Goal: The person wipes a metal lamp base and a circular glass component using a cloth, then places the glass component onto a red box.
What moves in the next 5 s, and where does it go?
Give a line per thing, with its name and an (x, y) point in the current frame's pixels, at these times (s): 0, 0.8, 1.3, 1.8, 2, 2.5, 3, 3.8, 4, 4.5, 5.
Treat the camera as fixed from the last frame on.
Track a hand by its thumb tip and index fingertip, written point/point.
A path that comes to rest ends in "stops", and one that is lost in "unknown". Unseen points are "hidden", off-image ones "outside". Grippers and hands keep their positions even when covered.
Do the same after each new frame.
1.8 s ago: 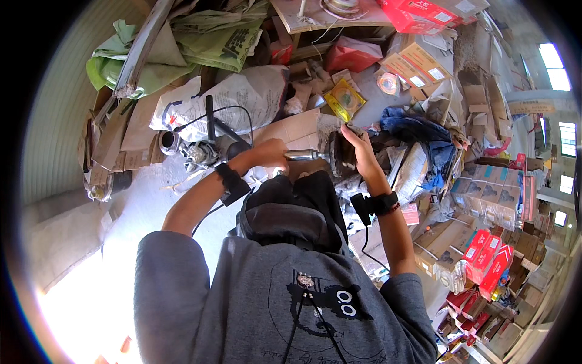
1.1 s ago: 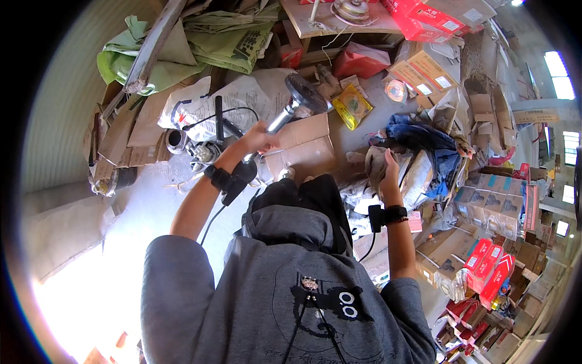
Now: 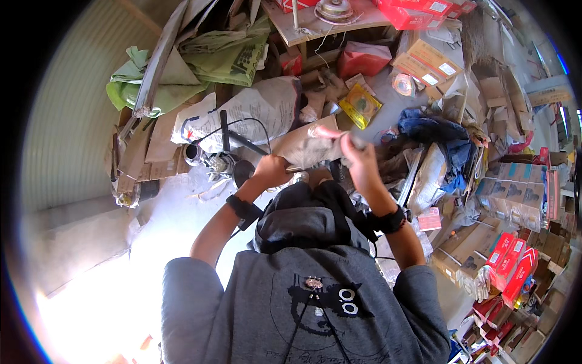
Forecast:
dumbbell-shaped chrome bar with black end discs: (289, 168) (277, 170) (282, 168) (280, 165) (279, 165) (279, 173) (275, 173) (263, 178) (258, 182) stops
brown cloth rag: (318, 149) (379, 150) (369, 173) (367, 164) (379, 169) (380, 174) (376, 175) (410, 141) (413, 148) (416, 148) (408, 140)
left hand: (290, 174)/(288, 167) (283, 176)/(281, 167) (290, 171)/(285, 167) (288, 169)/(281, 164) (285, 169)/(277, 165) (279, 175)/(279, 168) (277, 172)/(276, 169) (263, 180)/(262, 175) (260, 183)/(259, 180) (265, 180)/(258, 180) (259, 185)/(256, 184)
right hand: (349, 134)/(327, 133) (403, 137)/(386, 125) (353, 171)/(345, 159) (358, 167)/(356, 157) (367, 167)/(365, 157) (364, 181)/(357, 170) (365, 183)/(360, 173) (411, 123)/(409, 113) (421, 127)/(421, 125) (422, 130)/(421, 123) (436, 146)/(434, 146)

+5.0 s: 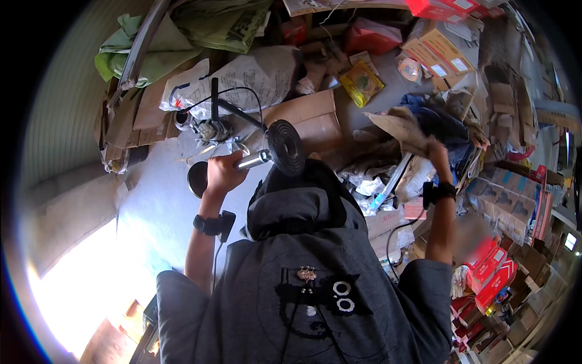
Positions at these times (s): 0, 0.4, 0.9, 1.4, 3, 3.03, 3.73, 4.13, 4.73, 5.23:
dumbbell-shaped chrome bar with black end discs: (240, 164) (236, 167) (236, 166) (246, 153) (306, 102) (304, 101) (304, 109) (271, 99) (261, 103) (254, 128)
brown cloth rag: (403, 129) (447, 146) (406, 214) (430, 135) (319, 105) (320, 104) (328, 111) (322, 114) (332, 121) (340, 153)
left hand: (240, 168)/(237, 167) (239, 167)/(234, 167) (238, 170)/(232, 167) (253, 155)/(247, 150) (322, 112)/(325, 100) (321, 112)/(323, 98) (324, 120)/(324, 106) (293, 102)/(288, 90) (279, 107)/(277, 102) (274, 132)/(273, 130)
right hand: (431, 140)/(429, 139) (477, 142)/(478, 139) (429, 182)/(430, 180) (438, 149)/(440, 146) (371, 138)/(370, 125) (367, 141)/(362, 128) (321, 126)/(322, 117) (348, 129)/(352, 133) (354, 132)/(362, 100) (363, 150)/(343, 133)

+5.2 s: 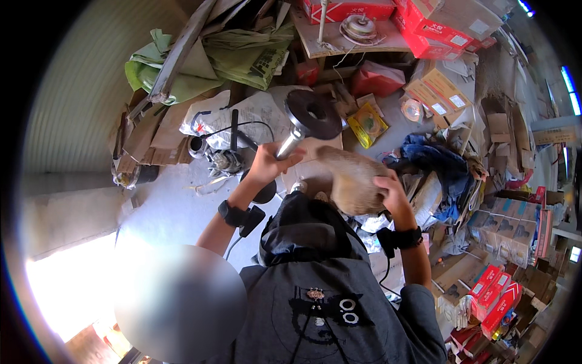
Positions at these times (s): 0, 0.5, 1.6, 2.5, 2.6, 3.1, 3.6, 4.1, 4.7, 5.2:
dumbbell-shaped chrome bar with black end discs: (283, 153) (282, 178) (281, 185) (291, 186) (290, 185) (283, 174) (294, 176) (294, 186) (284, 179) (292, 188)
brown cloth rag: (356, 180) (338, 161) (349, 178) (321, 183) (318, 189) (351, 190) (355, 184) (345, 211) (347, 194) (346, 165)
left hand: (300, 159)/(299, 157) (294, 184)/(288, 180) (286, 189)/(283, 184) (298, 197)/(291, 190) (297, 195)/(289, 188) (294, 182)/(285, 178) (305, 180)/(297, 176) (296, 190)/(298, 183) (285, 180)/(285, 177) (296, 187)/(296, 185)
right hand: (377, 177)/(360, 164) (326, 164)/(337, 120) (357, 144)/(330, 144) (314, 194)/(317, 175) (311, 199)/(313, 180) (345, 195)/(352, 187) (390, 162)/(361, 157) (357, 169)/(338, 176) (365, 165)/(353, 168) (338, 170)/(339, 162)

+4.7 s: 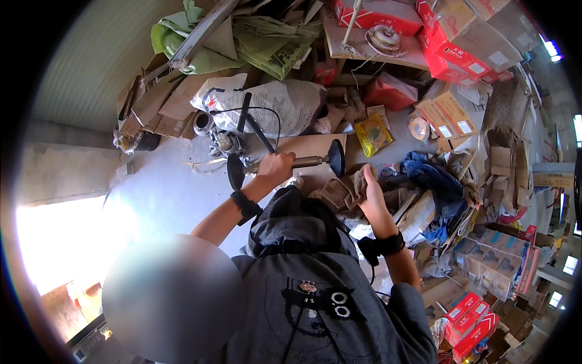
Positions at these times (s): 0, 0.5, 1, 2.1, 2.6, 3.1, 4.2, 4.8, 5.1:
dumbbell-shaped chrome bar with black end discs: (286, 165) (293, 175) (309, 172) (308, 151) (301, 136) (286, 146) (253, 175) (285, 132) (274, 144)
brown cloth rag: (346, 191) (350, 163) (372, 180) (315, 141) (333, 162) (345, 163) (411, 138) (418, 139) (428, 121)
left hand: (288, 166)/(288, 164) (297, 174)/(298, 173) (310, 172)/(322, 157) (304, 162)/(305, 134) (307, 141)/(300, 119) (300, 143)/(285, 136) (253, 178)/(246, 171) (290, 132)/(285, 124) (277, 143)/(270, 136)
right hand: (368, 166)/(356, 167) (341, 165)/(344, 158) (374, 169)/(368, 169) (303, 157)/(310, 139) (332, 151)/(329, 151) (344, 167)/(342, 157) (415, 128)/(411, 129) (425, 127)/(420, 126) (435, 112)/(432, 111)

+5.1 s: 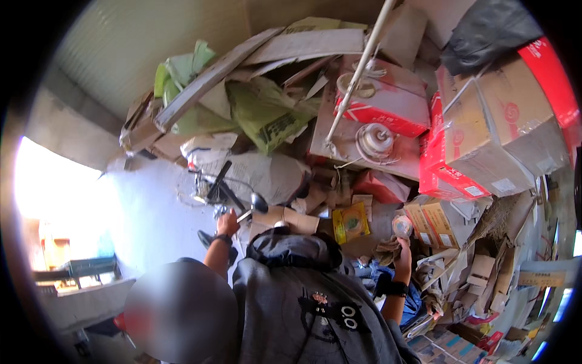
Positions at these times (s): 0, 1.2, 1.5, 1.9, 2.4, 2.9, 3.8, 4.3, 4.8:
dumbbell-shaped chrome bar with black end discs: (235, 222) (246, 268) (259, 267) (250, 260) (237, 250) (235, 261) stops
brown cloth rag: (388, 248) (372, 244) (364, 234) (380, 243) (363, 237) (347, 231) (354, 233) (357, 235) (317, 217)
left hand: (237, 222)/(233, 213) (253, 272)/(249, 272) (264, 273)/(259, 275) (255, 268)/(251, 269) (244, 255)/(240, 256) (238, 262)/(236, 263) (240, 259)/(236, 259) (272, 239)/(268, 234) (327, 247)/(326, 244)
right hand: (401, 239)/(398, 237) (367, 233)/(371, 231) (362, 228)/(363, 226) (374, 237)/(377, 236) (356, 236)/(361, 230) (343, 228)/(349, 225) (348, 230)/(354, 226) (354, 231)/(361, 227) (312, 222)/(315, 210)

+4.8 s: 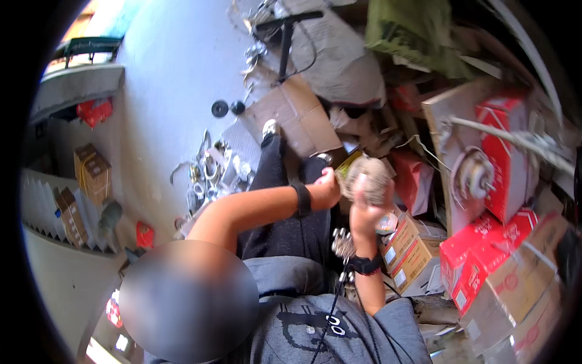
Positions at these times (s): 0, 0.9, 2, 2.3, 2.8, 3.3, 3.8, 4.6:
brown cloth rag: (366, 180) (434, 267) (399, 228) (425, 229) (412, 226) (401, 227) (402, 201) (416, 142)
left hand: (329, 193)/(330, 187) (386, 247)/(425, 224) (408, 202)/(423, 184) (425, 209)/(439, 195) (407, 188)/(417, 180) (398, 182)/(408, 161) (390, 185)/(418, 189) (413, 137)/(411, 128)
right hand: (355, 181)/(372, 169) (449, 293)/(459, 273) (413, 259)/(418, 250) (417, 264)/(429, 255) (413, 253)/(426, 251) (428, 269)/(439, 262) (385, 231)/(399, 221) (518, 160)/(518, 158)

